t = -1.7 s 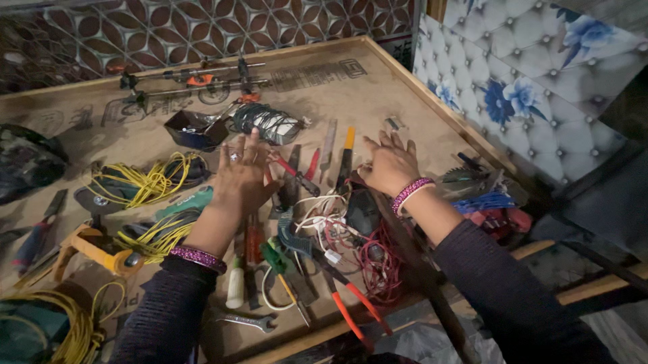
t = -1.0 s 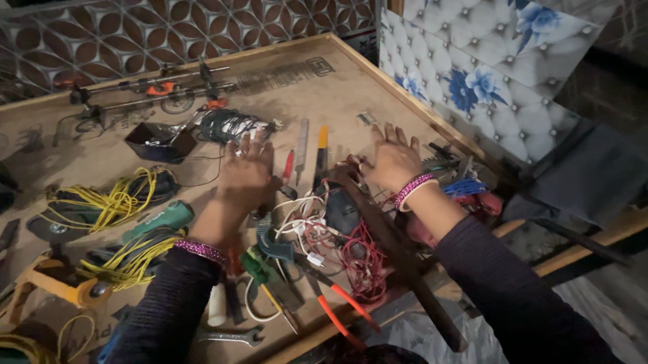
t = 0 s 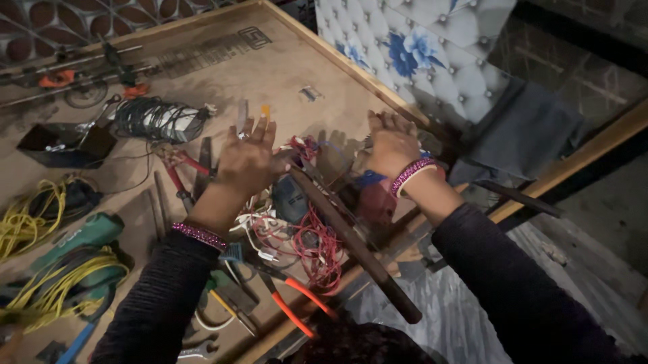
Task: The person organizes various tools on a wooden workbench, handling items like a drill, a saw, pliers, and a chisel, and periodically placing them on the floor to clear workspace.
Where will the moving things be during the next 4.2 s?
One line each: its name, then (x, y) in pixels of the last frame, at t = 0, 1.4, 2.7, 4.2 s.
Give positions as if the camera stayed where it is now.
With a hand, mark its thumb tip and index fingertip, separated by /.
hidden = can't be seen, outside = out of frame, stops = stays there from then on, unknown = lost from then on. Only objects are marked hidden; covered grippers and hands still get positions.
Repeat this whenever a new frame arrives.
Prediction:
left hand: (288, 160)/(270, 122) (190, 222)/(151, 181) (33, 321)/outside outside
right hand: (359, 156)/(372, 110) (264, 181)/(262, 127) (125, 257)/(104, 194) (9, 285)/outside

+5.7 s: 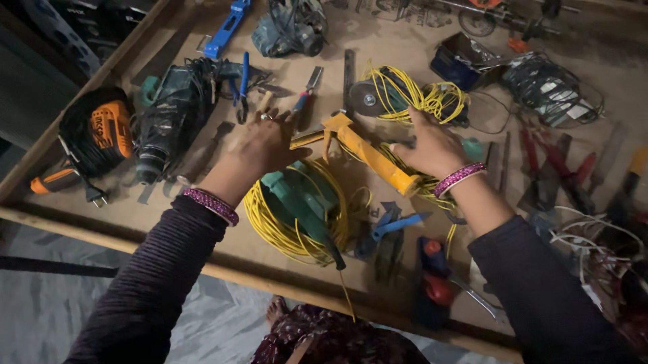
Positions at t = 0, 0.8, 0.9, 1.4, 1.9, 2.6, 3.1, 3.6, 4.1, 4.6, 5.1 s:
orange and black drill wrapped in cord: (95, 132) (95, 132) (95, 132) (95, 132) (95, 132) (105, 148) (117, 147) (118, 148) (88, 156) (12, 193) outside
left hand: (309, 150)/(295, 115) (214, 148)/(195, 99) (201, 146)/(180, 98) (138, 144)/(107, 100) (107, 156)/(67, 122) (120, 201)/(103, 163) (123, 210)/(110, 170) (99, 213)/(101, 190) (63, 212)/(65, 189) outside outside
right hand: (394, 149)/(416, 104) (286, 140)/(299, 90) (270, 139)/(281, 89) (209, 127)/(212, 76) (157, 135)/(160, 90) (110, 155)/(144, 108) (101, 146)/(125, 130) (117, 147)/(144, 141) (98, 147)/(109, 145) (37, 170)/(52, 162) outside

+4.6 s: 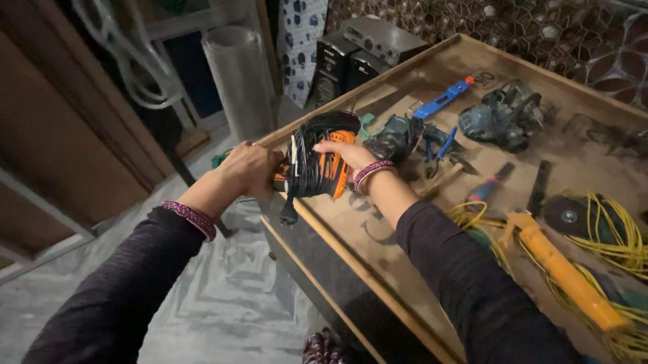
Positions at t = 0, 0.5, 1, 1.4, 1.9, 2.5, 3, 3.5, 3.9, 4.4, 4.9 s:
orange and black drill wrapped in cord: (318, 158) (154, 225) outside outside outside outside outside (32, 310) (60, 315) (54, 328) (49, 335)
left hand: (271, 191)/(272, 170) (145, 255)/(142, 231) outside outside outside outside outside outside outside outside outside
right hand: (318, 148)/(320, 147) (199, 184)/(203, 180) outside outside outside outside/(0, 321) (53, 334)/(56, 330) (105, 338)/(107, 336) (109, 345)/(112, 342) (102, 357)/(109, 345) (120, 352)/(132, 339)

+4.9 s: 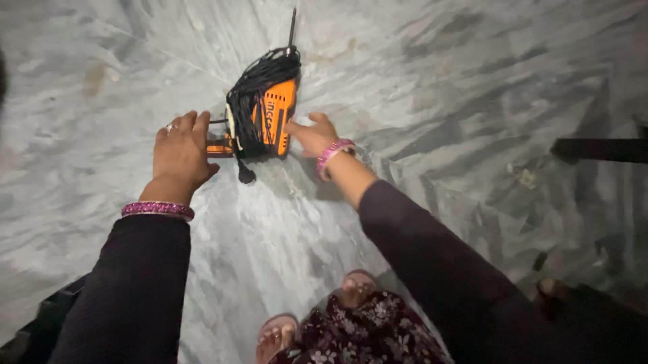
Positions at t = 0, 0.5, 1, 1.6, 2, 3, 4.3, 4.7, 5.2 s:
left hand: (215, 166)/(205, 114) (170, 138)/(153, 122) unknown
right hand: (288, 127)/(310, 118) (361, 123)/(356, 105) unknown

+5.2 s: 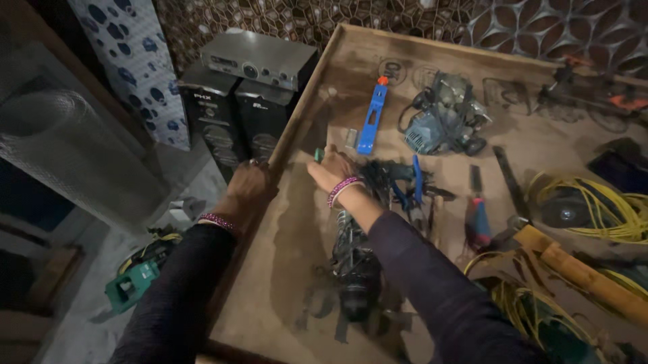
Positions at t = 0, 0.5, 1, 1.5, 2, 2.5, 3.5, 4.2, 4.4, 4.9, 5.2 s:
hand saw with green handle: (321, 128) (351, 127) (400, 137) (469, 150) (546, 176) (628, 206) (306, 268) outside outside outside outside
left hand: (277, 189)/(268, 174) (282, 160)/(286, 130) (312, 154)/(304, 111) (352, 177)/(331, 159) (378, 176)/(371, 168) (400, 205)/(408, 193) (89, 359)/(3, 359) unknown
right hand: (313, 163)/(331, 150) (383, 132)/(381, 140) (449, 141)/(438, 151) (542, 145)/(524, 150) (612, 166)/(608, 149) outside (428, 250)/(430, 250) outside outside outside outside

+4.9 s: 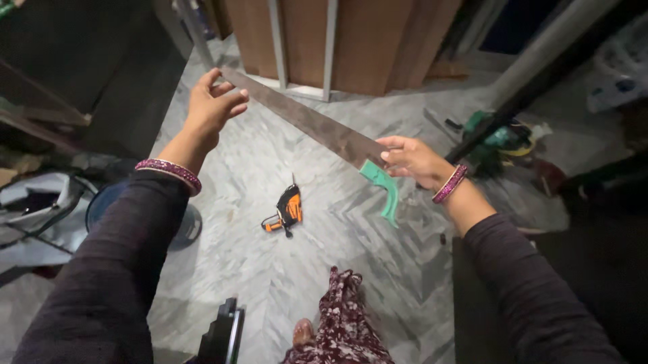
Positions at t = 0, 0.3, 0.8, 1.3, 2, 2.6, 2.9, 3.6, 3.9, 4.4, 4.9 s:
hand saw with green handle: (318, 127) (319, 119) (319, 147) (321, 171) (324, 186) (325, 188) (325, 188) (325, 188) (325, 188) (325, 188) hidden
left hand: (243, 94)/(218, 69) (258, 118)/(237, 100) (273, 158)/(259, 153) (284, 191)/(277, 189) (293, 202)/(288, 199) (297, 207)/(290, 201) (294, 203)/(286, 196) (298, 158)/(295, 146) (317, 134)/(322, 112) (427, 114)/(448, 84) (607, 213)/(645, 183)
right hand: (385, 155)/(375, 146) (361, 151)/(357, 145) (339, 188)/(339, 181) (334, 207)/(334, 204) (330, 215)/(332, 212) (326, 216)/(332, 207) (326, 204)/(331, 195) (351, 150)/(355, 136) (387, 131)/(395, 107) (530, 166)/(557, 127) outside

